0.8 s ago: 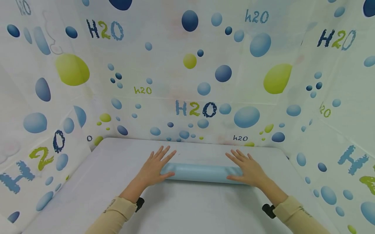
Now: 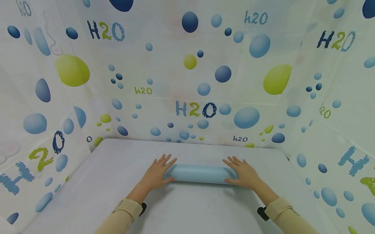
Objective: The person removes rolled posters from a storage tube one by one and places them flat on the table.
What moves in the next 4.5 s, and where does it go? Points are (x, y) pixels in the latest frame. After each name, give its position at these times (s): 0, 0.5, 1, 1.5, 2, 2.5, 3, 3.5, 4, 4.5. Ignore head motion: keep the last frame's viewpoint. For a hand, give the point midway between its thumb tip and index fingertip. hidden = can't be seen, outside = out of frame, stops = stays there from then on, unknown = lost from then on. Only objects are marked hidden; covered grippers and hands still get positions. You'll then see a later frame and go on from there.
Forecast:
light blue storage tube: (204, 174) (204, 174) (204, 174) (204, 174) (204, 174) (207, 176) (212, 181) (217, 186) (221, 190) (223, 192)
left hand: (171, 169) (171, 171) (170, 172) (169, 172) (169, 172) (171, 175) (175, 180) (180, 185) (184, 190) (186, 191)
right hand: (219, 170) (218, 174) (218, 175) (218, 175) (219, 176) (222, 178) (228, 183) (234, 188) (239, 192) (240, 193)

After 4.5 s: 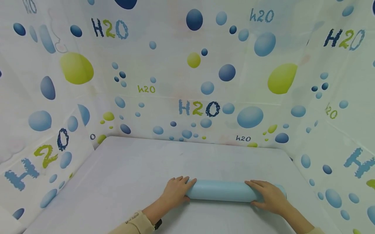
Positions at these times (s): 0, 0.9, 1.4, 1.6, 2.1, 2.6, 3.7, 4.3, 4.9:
right hand: (244, 193) (234, 192) (219, 191) (214, 191) (204, 191) stops

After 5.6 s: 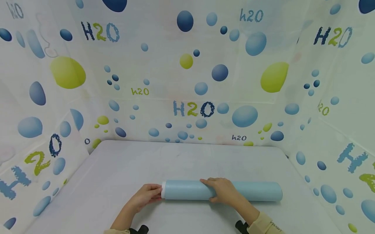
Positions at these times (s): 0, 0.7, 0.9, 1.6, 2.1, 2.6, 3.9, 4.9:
rolled white-backed poster: (163, 190) (160, 189) (159, 189) (155, 190) (153, 189) (151, 189) (155, 190) (161, 190)
left hand: (159, 189) (151, 187) (149, 187) (143, 187) (137, 187) (132, 186) (150, 185) (157, 190)

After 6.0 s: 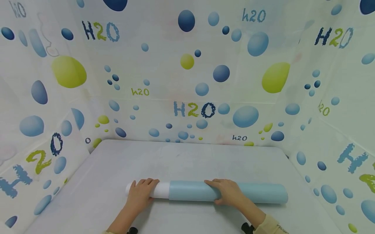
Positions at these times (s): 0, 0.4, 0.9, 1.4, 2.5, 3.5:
light blue storage tube: (229, 192) (233, 193) (237, 194) (239, 194) (241, 194) (246, 192)
rolled white-backed poster: (159, 190) (156, 190) (150, 190) (145, 191) stops
left hand: (152, 191) (148, 190) (142, 190) (137, 190) stops
right hand: (205, 192) (209, 193) (212, 193) (215, 193) (219, 191) (237, 184)

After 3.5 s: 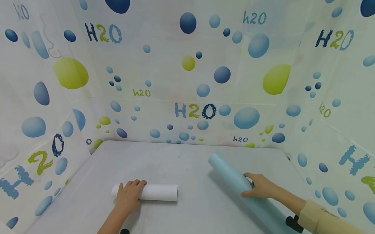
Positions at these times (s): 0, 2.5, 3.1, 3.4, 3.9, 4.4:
light blue storage tube: (248, 194) (265, 195) stops
rolled white-backed poster: (146, 192) hidden (148, 192) (151, 193) (157, 193) (166, 192)
right hand: (238, 186) (262, 187) (235, 168) (218, 171) (201, 177) (191, 185)

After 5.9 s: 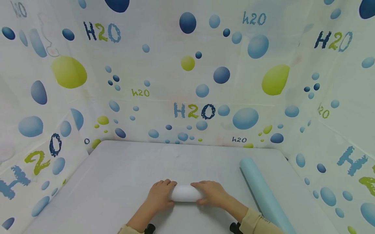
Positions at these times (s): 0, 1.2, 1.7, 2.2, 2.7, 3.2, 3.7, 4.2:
rolled white-backed poster: (185, 193) (190, 199) (197, 198) (196, 199) (195, 200) (194, 199) (191, 200) (192, 203)
left hand: (171, 194) (183, 206) (192, 205) (191, 206) (198, 193) (192, 186) (184, 186) (178, 193)
right hand: (189, 194) (193, 182) (191, 182) (189, 183) (189, 182) (187, 176) (185, 175) (181, 193)

